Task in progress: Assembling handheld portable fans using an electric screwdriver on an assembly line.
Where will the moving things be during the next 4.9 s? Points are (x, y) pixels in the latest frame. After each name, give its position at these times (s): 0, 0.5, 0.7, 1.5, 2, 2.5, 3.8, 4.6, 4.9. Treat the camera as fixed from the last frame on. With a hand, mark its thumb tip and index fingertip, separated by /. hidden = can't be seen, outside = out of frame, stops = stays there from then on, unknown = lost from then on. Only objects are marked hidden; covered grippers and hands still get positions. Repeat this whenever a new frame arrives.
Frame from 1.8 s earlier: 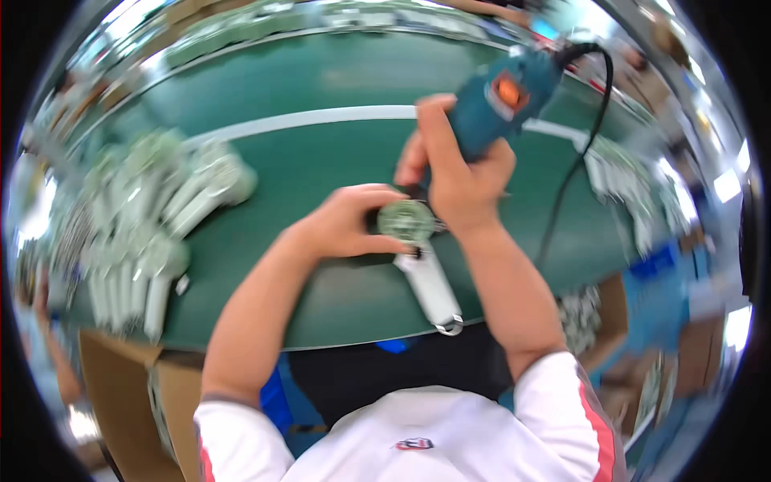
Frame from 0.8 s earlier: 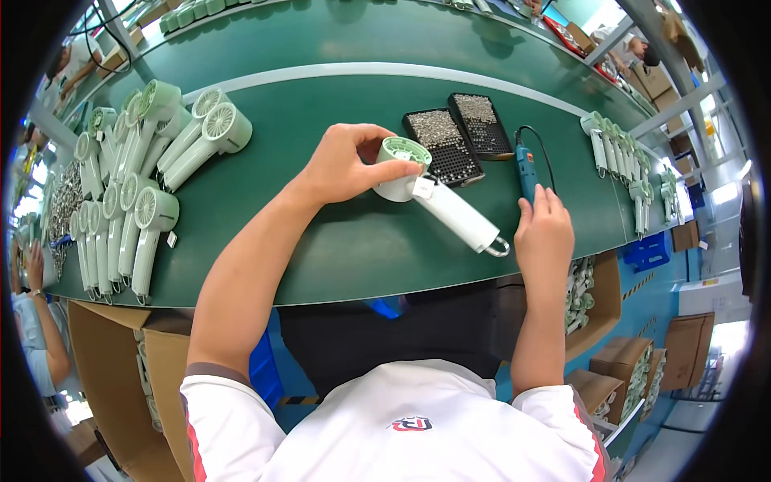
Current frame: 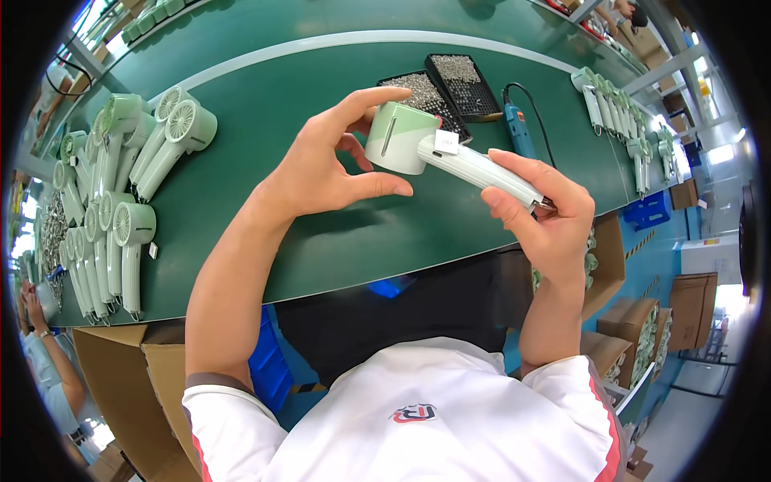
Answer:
mint green handheld fan: (448, 155) (449, 170) (447, 169) (415, 179) (398, 173) (405, 175) (390, 170) (411, 202) (414, 226)
left hand: (409, 192)/(410, 92) (401, 199)/(423, 117) (399, 190)/(423, 125) (362, 170)/(384, 112) (376, 149)/(395, 126) (385, 204)/(400, 134) (384, 195)/(397, 125) (375, 198)/(393, 135) (372, 240)/(430, 166)
right hand: (488, 195)/(495, 153) (486, 201)/(491, 161) (480, 203)/(486, 164) (446, 217)/(451, 178) (401, 191)/(415, 149) (409, 194)/(410, 149) (414, 180)/(415, 140) (427, 226)/(420, 183) (409, 163)/(425, 165)

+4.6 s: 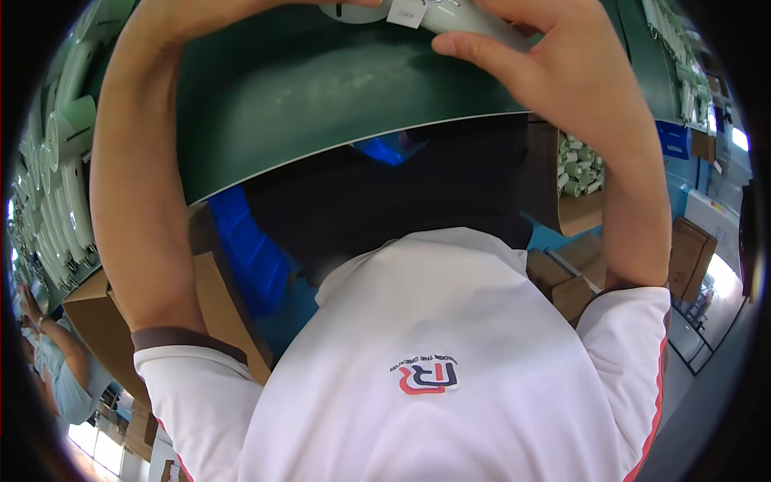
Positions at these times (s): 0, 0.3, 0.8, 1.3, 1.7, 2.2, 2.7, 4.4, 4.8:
mint green handheld fan: (431, 12) (451, 30) (436, 37) (437, 28) (448, 40) (433, 23) (433, 19) (435, 24) (442, 24)
teal electric screwdriver: (596, 13) (596, 13) (596, 13) (594, 48) (602, 47) hidden hidden hidden hidden
left hand: (363, 10)/outside (354, 53)/outside (357, 9)/outside (367, 19)/outside (377, 1)/outside (362, 28)/outside (355, 26)/outside (372, 26)/outside (361, 30)/outside
right hand: (470, 46)/outside outside outside outside/(599, 7) outside/(621, 7) unknown

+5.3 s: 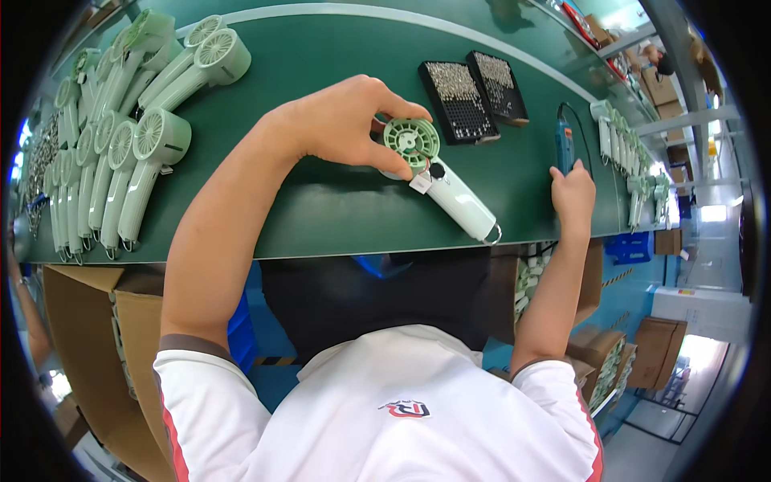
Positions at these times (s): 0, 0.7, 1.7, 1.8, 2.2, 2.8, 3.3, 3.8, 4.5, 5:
mint green handheld fan: (440, 178) (449, 151) (482, 148) (481, 146) (481, 137) (496, 119) (585, 124) (593, 121) (599, 125) (599, 125)
mint green handheld fan: (145, 177) (145, 177) (145, 177) (145, 177) (145, 177) (145, 177) (145, 177) (145, 177) (145, 177) (159, 169)
left hand: (398, 173)/(425, 126) (403, 122)/(411, 109) (408, 175)/(438, 79) (411, 175)/(436, 72) (413, 157)/(432, 67) (424, 141)/(414, 37) (458, 164)/(492, 124) (480, 403)/(505, 380) (189, 201)/(167, 177) (166, 189)/(152, 173)
right hand: (553, 166)/(569, 162) (505, 200)/(533, 146) (519, 193)/(553, 158) (517, 193)/(551, 159) (513, 188)/(544, 153) (524, 170)/(545, 133) (584, 141)/(595, 137) (596, 135)/(606, 131) (481, 187)/(478, 178) (455, 199)/(452, 191)

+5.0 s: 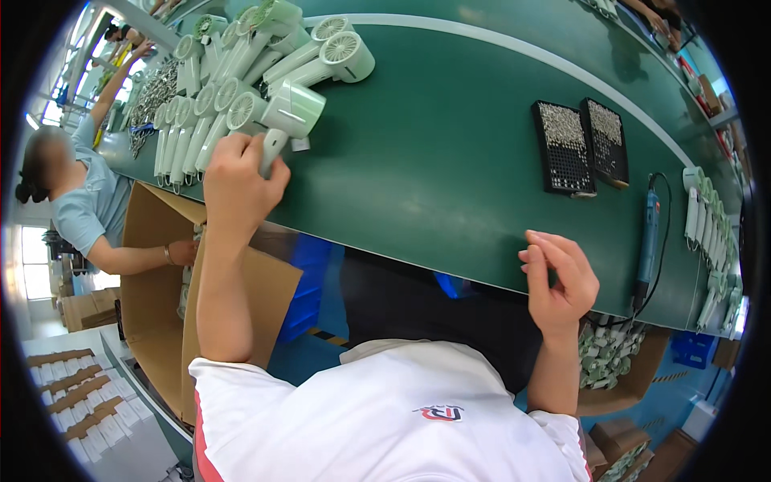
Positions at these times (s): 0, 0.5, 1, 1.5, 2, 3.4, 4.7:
teal electric screwdriver: (648, 243) (648, 243) (648, 243) (648, 230) (712, 222) (656, 140) (651, 175)
mint green handheld fan: (276, 137) (487, 156) (512, 153) (515, 143) stops
left hand: (278, 157)/(269, 139) (497, 167)/(487, 171) (516, 176)/(501, 180) (519, 170)/(507, 170) (526, 163)/(512, 167) (532, 169)/(515, 172) (529, 167)/(518, 172)
right hand: (537, 246)/(536, 237) (468, 241)/(505, 202) (524, 205)/(503, 199) (639, 235)/(655, 240) (722, 200)/(711, 174) (642, 118)/(620, 102) (704, 174)/(652, 101)

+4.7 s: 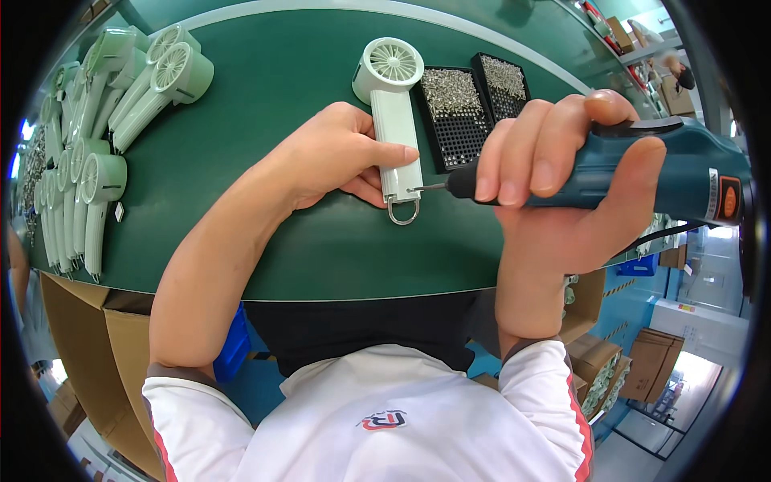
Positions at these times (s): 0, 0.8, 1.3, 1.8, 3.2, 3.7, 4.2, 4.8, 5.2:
teal electric screwdriver: (596, 171) (575, 169) (618, 173) (589, 185) (577, 203) stops
mint green handheld fan: (393, 123) (394, 124) (395, 124) (407, 118) (389, 227) (380, 217) (398, 222) (408, 220) (407, 225)
left hand: (414, 153)/(403, 157) (415, 153)/(402, 158) (414, 154)/(402, 160) (429, 160)/(404, 164) (380, 234)/(337, 200) (353, 165)/(400, 82) (376, 173)/(433, 116) (387, 189)/(412, 154) (391, 189)/(414, 140)
right hand: (667, 159)/(600, 65) (572, 151)/(499, 110) (521, 151)/(477, 107) (581, 179)/(580, 185) (434, 167)/(403, 124) (439, 160)/(421, 111) (433, 167)/(384, 141) (451, 162)/(380, 137) (433, 191)/(369, 148)

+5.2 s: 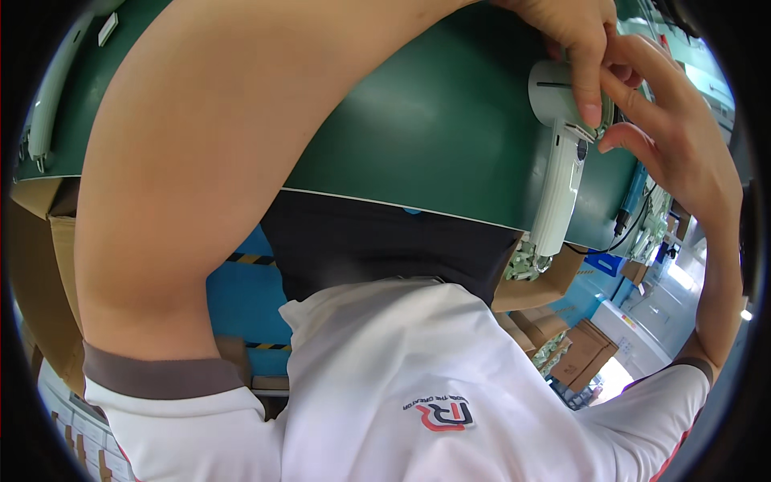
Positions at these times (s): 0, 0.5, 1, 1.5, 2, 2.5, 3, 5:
teal electric screwdriver: (632, 193) (632, 193) (632, 193) (630, 185) (636, 179) (635, 194) (740, 199) (705, 141)
left hand: (582, 117)/(584, 79) (587, 130)/(589, 87) (581, 115)/(583, 85) (554, 110)/(587, 86) (549, 108)/(588, 84) (550, 110)/(586, 84) (557, 119)/(593, 86) unknown
right hand: (603, 139)/(581, 67) (619, 146)/(603, 84) (609, 146)/(597, 72) (629, 184)/(633, 194) (628, 187)/(641, 194) (642, 188)/(628, 194) unknown

